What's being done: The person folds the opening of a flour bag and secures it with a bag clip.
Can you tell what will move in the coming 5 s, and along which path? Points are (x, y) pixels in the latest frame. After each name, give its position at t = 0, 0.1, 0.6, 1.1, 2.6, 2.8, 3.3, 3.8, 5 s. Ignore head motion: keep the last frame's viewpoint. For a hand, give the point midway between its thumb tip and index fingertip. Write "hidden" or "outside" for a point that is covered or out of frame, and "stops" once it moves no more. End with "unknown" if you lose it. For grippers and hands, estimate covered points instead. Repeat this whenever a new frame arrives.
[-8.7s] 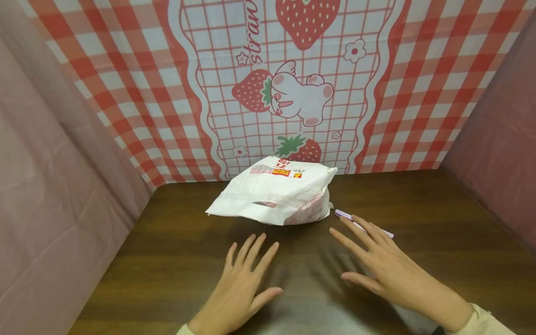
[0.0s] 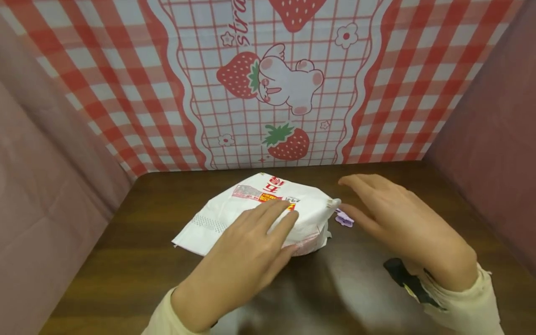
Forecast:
left hand: (302, 232) (297, 229) (291, 236) (285, 237) (284, 227) (283, 223) (282, 222) (283, 223) (276, 228)
right hand: (343, 198) (334, 194) (307, 222) (302, 234) (302, 223) (299, 222) (298, 222) (300, 215) (307, 218)

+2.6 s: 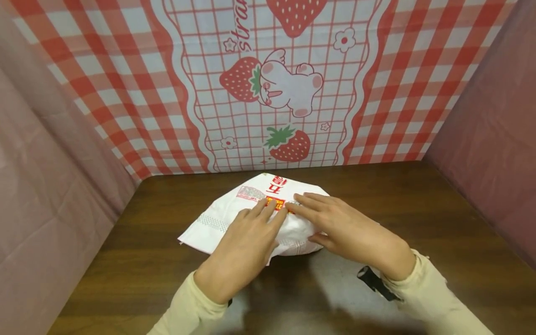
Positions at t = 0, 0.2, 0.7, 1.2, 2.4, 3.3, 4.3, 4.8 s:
right hand: (304, 221) (301, 220) (300, 220) (302, 214) (308, 216) (309, 215) (328, 205) (332, 205)

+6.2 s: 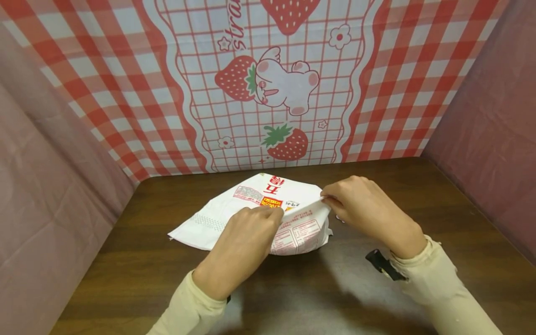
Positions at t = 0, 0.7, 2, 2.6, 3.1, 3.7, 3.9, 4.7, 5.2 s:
left hand: (279, 222) (279, 222) (274, 221) (270, 217) (266, 218) (265, 220) (266, 219) (271, 222) (270, 221)
right hand: (331, 203) (331, 204) (305, 210) (313, 204) (323, 200) (335, 202) (338, 202) (333, 198) (346, 201)

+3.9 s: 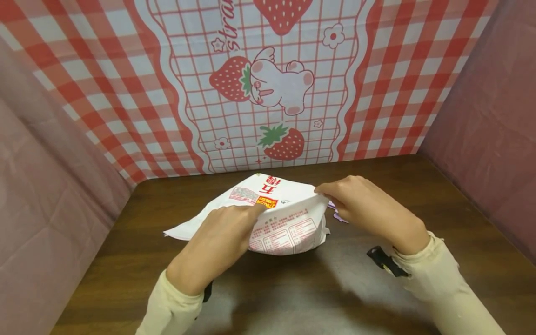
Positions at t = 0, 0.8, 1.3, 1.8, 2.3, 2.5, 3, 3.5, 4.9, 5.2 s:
purple bag clip: (339, 215) (339, 215) (339, 215) (339, 215) (341, 214) (340, 214) (336, 217) (354, 210) (339, 178) (328, 177)
right hand: (333, 201) (328, 198) (342, 200) (373, 223) (372, 227) (359, 222) (350, 220) (352, 207) (344, 175) (340, 175)

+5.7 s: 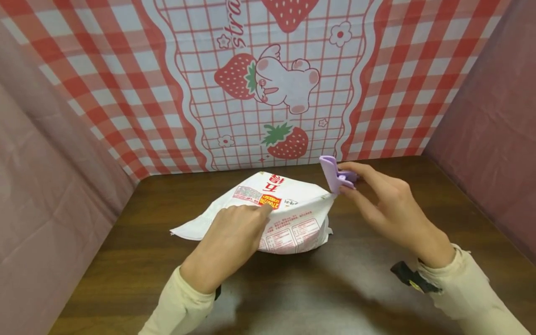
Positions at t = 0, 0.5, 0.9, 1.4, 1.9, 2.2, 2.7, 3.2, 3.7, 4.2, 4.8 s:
purple bag clip: (334, 176) (318, 192) (315, 195) (318, 193) (318, 193) (318, 193) (317, 193) stops
right hand: (344, 180) (329, 199) (326, 203) (326, 201) (326, 199) (326, 199) (326, 200) (325, 201) stops

